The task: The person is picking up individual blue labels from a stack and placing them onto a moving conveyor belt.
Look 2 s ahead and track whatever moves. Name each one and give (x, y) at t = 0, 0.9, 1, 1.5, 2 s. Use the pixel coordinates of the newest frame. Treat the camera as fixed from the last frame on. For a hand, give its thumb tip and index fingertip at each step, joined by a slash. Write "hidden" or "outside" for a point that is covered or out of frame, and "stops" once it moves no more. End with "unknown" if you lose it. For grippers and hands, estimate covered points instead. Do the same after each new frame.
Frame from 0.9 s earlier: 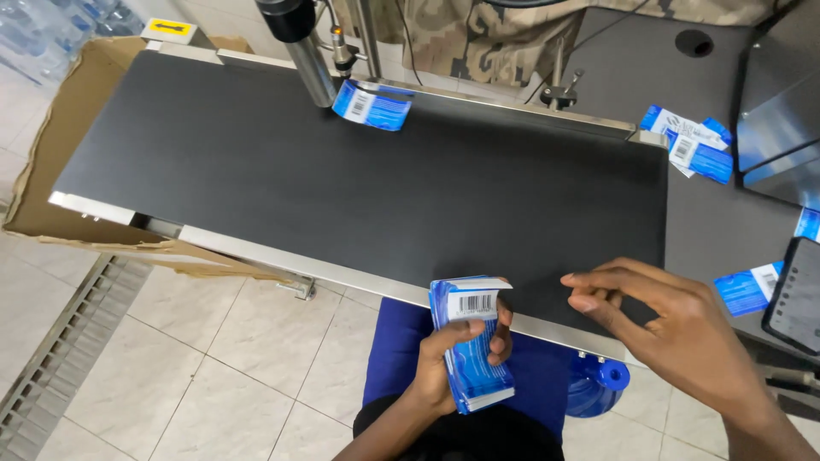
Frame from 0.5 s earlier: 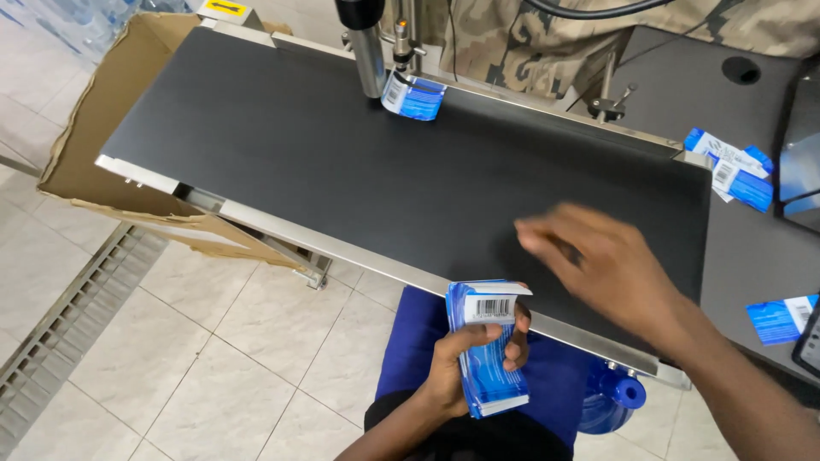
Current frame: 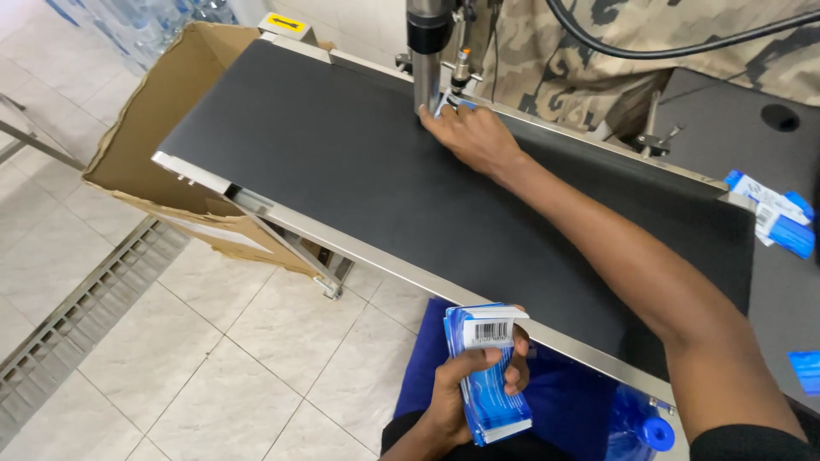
single blue barcode label: (451, 105) (435, 126) (425, 130) (420, 186) (546, 204)
stack of blue labels: (488, 373) (471, 368) (466, 365) (462, 369) (483, 373)
left hand: (499, 356)/(522, 315) (482, 350)/(503, 306) (476, 347)/(497, 305) (471, 350)/(493, 308) (498, 356)/(517, 318)
right hand: (451, 119)/(424, 107) (452, 147)/(436, 143) (425, 155)/(426, 145) (455, 209)/(423, 207) (594, 206)/(587, 205)

